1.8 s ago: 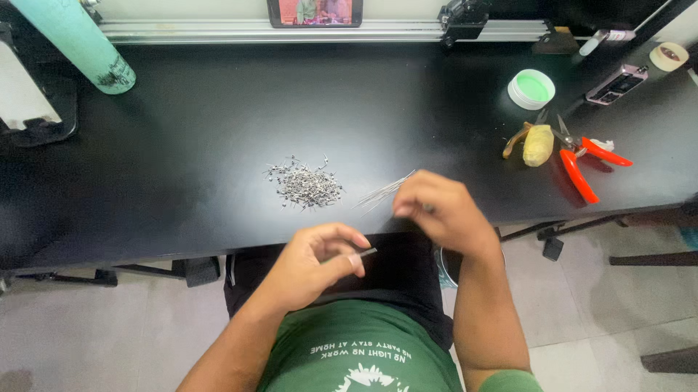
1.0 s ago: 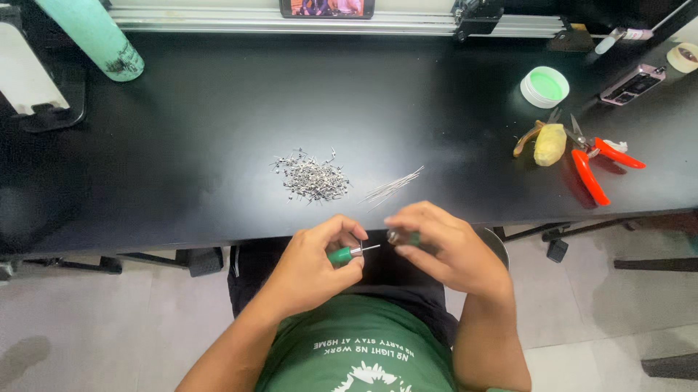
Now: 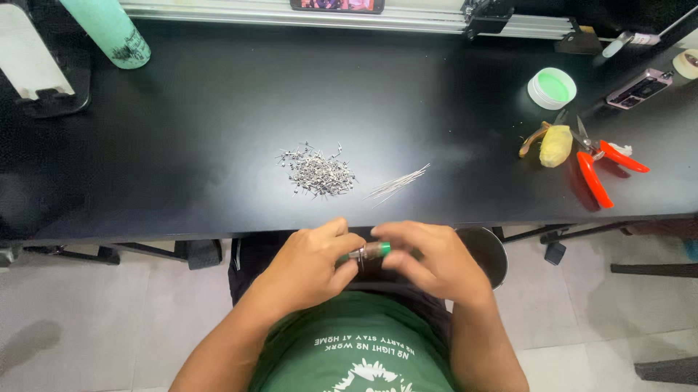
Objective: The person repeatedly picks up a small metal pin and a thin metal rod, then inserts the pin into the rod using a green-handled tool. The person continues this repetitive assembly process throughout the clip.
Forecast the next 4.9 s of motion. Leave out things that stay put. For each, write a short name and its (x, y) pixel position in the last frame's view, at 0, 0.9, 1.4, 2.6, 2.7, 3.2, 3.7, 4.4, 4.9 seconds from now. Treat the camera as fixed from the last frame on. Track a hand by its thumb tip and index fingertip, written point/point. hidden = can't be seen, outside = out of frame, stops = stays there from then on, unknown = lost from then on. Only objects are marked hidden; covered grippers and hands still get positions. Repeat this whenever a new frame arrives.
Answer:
green-handled tool with thin metal shaft: (353, 255) (353, 258) (348, 249) (331, 239) (334, 241) (355, 262) (347, 252) (352, 260) (357, 256)
green and metal winding cap: (377, 250) (374, 257) (404, 239) hidden hidden hidden (404, 225) (384, 258) (383, 254)
thin metal wire: hidden hidden hidden hidden hidden (383, 250) (366, 230) (371, 277) (368, 267)
left hand: (350, 260)/(357, 253) (349, 262)/(360, 257) (355, 267)/(364, 211) (349, 239)/(353, 221) (352, 241)/(358, 223) (368, 269)/(383, 256) (360, 259)/(369, 240) (362, 270)/(362, 252) (356, 259)/(374, 242)
right hand: (384, 253)/(377, 236) (378, 269)/(370, 252) (410, 245)/(397, 227) (408, 176)/(410, 175) (411, 173)/(412, 177) (392, 233)/(391, 236) (405, 236)/(389, 209) (388, 260)/(385, 249) (385, 259)/(378, 253)

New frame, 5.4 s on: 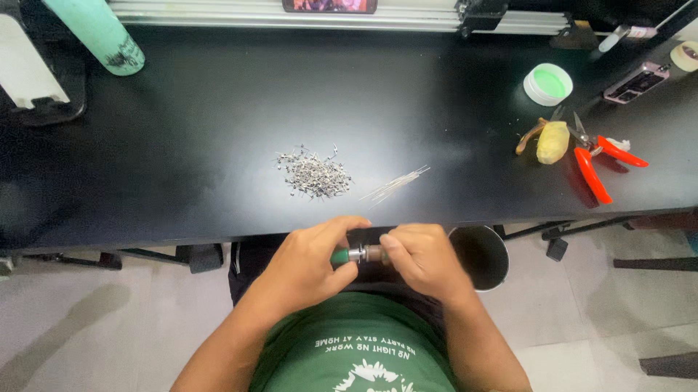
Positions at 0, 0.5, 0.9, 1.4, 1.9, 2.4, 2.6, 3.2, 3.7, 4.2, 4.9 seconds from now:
green-handled tool with thin metal shaft: (347, 256) (348, 257) (340, 239) (302, 210) (351, 258) (344, 246) (344, 245) (351, 255) (352, 251) (349, 254) (343, 249)
green and metal winding cap: (375, 254) (375, 256) (438, 200) (425, 210) (412, 220) (399, 231) (393, 238) (379, 252) (376, 249) (378, 251) (435, 221)
thin metal wire: (362, 253) (364, 257) (356, 236) hidden hidden hidden hidden hidden hidden hidden hidden
thin metal wire: hidden hidden hidden hidden (382, 245) (359, 232) (358, 234) (364, 247) (362, 258) (360, 255) (363, 246)
left hand: (353, 258)/(370, 230) (349, 258)/(363, 232) (352, 253)/(357, 201) (325, 210)/(320, 182) (365, 263)/(380, 242) (358, 256)/(363, 232) (357, 254)/(358, 233) (358, 264)/(373, 231) (349, 253)/(351, 252) (347, 255)/(358, 251) (353, 264)/(363, 206)
right hand: (384, 233)/(392, 266) (380, 233)/(388, 271) (426, 216)/(421, 189) (404, 175)/(404, 175) (393, 225)/(394, 228) (402, 241)/(389, 220) (395, 244)/(386, 234) (387, 227)/(395, 269) (384, 235)/(375, 239) (378, 255)/(371, 246) (430, 233)/(423, 202)

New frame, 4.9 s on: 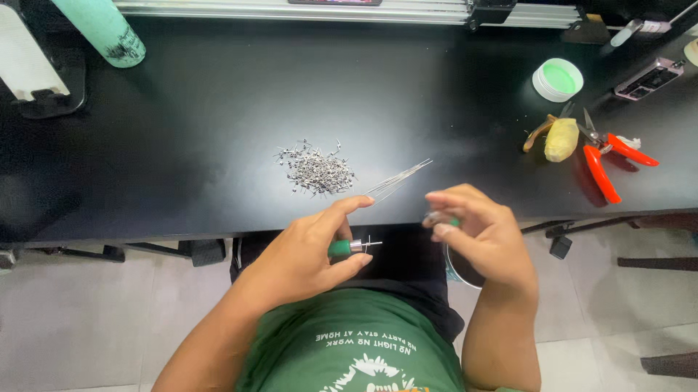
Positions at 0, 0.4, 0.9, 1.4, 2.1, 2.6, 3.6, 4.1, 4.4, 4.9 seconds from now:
green-handled tool with thin metal shaft: (347, 247) (303, 192) (328, 239) (357, 264) (346, 250) (355, 256) (358, 255) (351, 253) (337, 225) (323, 233)
green and metal winding cap: (441, 220) hidden hidden hidden (395, 243) (388, 254) (381, 252) (388, 249) (450, 188) hidden
thin metal wire: hidden hidden hidden (386, 250) (361, 235) (371, 245) (367, 257) (367, 251) hidden hidden
left hand: (357, 263)/(368, 204) (322, 196)/(312, 157) (351, 239)/(354, 215) (371, 271)/(387, 255) (357, 262)/(360, 239) (368, 275)/(366, 235) (354, 261)/(363, 255) (356, 265)/(370, 213) (350, 236)/(352, 178) (347, 234)/(350, 206)
right hand: (436, 231)/(429, 200) (426, 185)/(421, 168) (414, 170)/(411, 175) (397, 228)/(397, 233) (396, 249)/(392, 240) (399, 228)/(400, 268) (387, 241)/(379, 242) (394, 251)/(384, 244) (434, 199)/(428, 176) (411, 165)/(410, 168)

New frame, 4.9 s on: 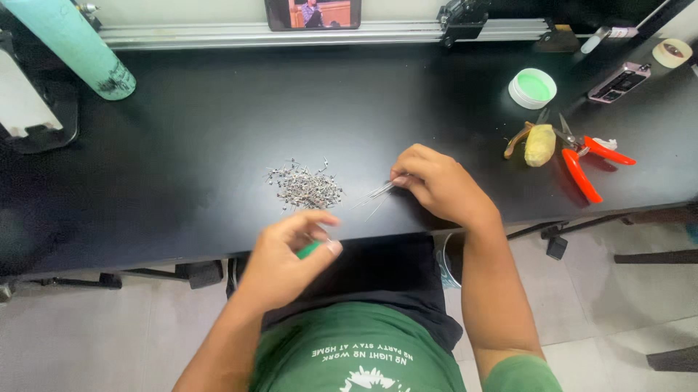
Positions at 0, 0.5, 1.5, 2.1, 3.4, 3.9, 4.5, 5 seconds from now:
green-handled tool with thin metal shaft: (312, 248) (352, 274) (339, 269) (343, 267) (334, 256) (277, 201) (328, 257) (348, 266)
green and metal winding cap: hidden hidden (366, 265) (368, 264) (414, 227) hidden hidden hidden
thin metal wire: hidden (372, 266) hidden (356, 250) (350, 251) hidden hidden hidden
left hand: (336, 247)/(337, 220) (362, 279)/(375, 261) (350, 277)/(356, 259) (347, 270)/(361, 239) (342, 266)/(350, 207) (299, 198)/(282, 171) (348, 256)/(351, 234) (356, 269)/(370, 250)
right hand: (395, 177)/(394, 180) (378, 249)/(382, 255) (378, 271)/(370, 271) (374, 256)/(374, 267) (406, 241)/(398, 212) (384, 197)/(382, 182) (396, 183)/(400, 181) (384, 226)/(388, 230)

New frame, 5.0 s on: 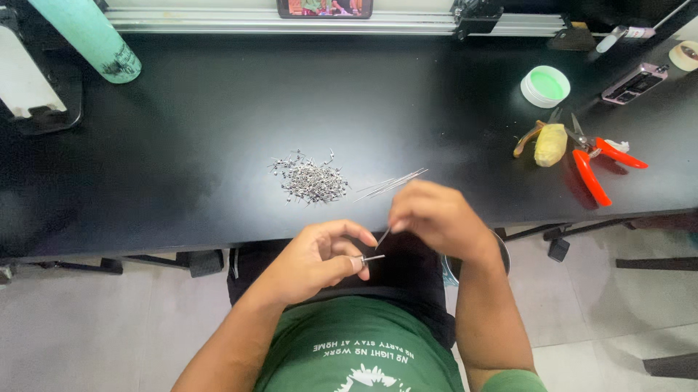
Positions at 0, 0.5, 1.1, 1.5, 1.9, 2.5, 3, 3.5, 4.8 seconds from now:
green-handled tool with thin metal shaft: (351, 260) (344, 266) (342, 250) (342, 260) (349, 257) (347, 257) (351, 261) (332, 237) (354, 258)
green and metal winding cap: hidden hidden (391, 242) (374, 257) (371, 252) (373, 255) (378, 261) (443, 193) hidden
thin metal wire: (383, 237) (369, 261) (355, 237) (355, 248) (356, 262) (363, 250) (367, 261) hidden hidden
left hand: (359, 264)/(375, 245) (361, 273)/(376, 256) (357, 257)/(356, 239) (354, 266)/(360, 247) (345, 260)/(352, 256) (350, 260)/(369, 227) (351, 264)/(369, 218) (346, 251)/(347, 187) (359, 263)/(373, 243)
right hand: (389, 222)/(393, 225) (375, 244)/(380, 248) (388, 250)/(385, 239) (380, 256)/(375, 262) (376, 255)/(369, 238) (384, 249)/(381, 257) (383, 239)/(385, 273) (430, 201)/(424, 178) (405, 204)/(401, 206)

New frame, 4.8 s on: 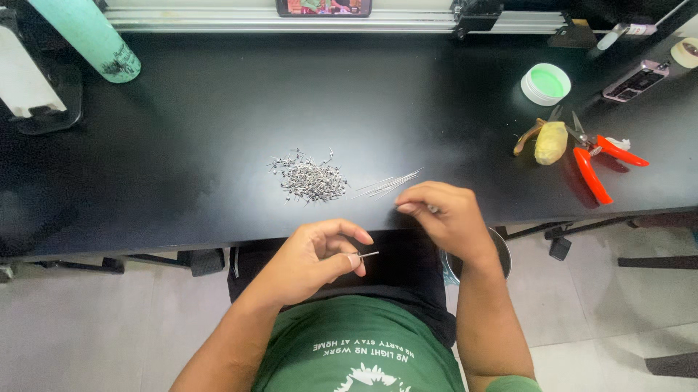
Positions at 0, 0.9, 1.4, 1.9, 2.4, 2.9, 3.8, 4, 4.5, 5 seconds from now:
green-handled tool with thin metal shaft: (351, 257) (346, 266) (341, 253) (349, 261) (351, 260) (350, 259) (291, 196) (293, 205) (354, 264) (344, 260)
green and metal winding cap: hidden (411, 238) (390, 244) (380, 259) (376, 257) (374, 255) (445, 174) (438, 181) (421, 200) (402, 221)
thin metal wire: hidden (372, 250) (353, 226) (364, 257) (362, 260) (358, 261) hidden hidden hidden hidden
thin metal wire: hidden hidden hidden hidden hidden hidden hidden hidden (380, 253) (368, 240)
left hand: (356, 262)/(370, 242) (359, 272)/(374, 256) (354, 259)/(357, 238) (360, 272)/(359, 245) (350, 263)/(365, 249) (346, 260)/(355, 255) (313, 196)/(301, 169) (323, 198)/(311, 176) (364, 272)/(378, 250) (357, 265)/(368, 247)
right hand: (403, 203)/(399, 205) (375, 242)/(371, 238) (391, 250)/(388, 243) (389, 235)/(395, 274) (385, 235)/(387, 268) (380, 252)/(372, 245) (423, 179)/(416, 164) (400, 185)/(400, 180) (389, 236)/(393, 237) (394, 233)/(377, 217)

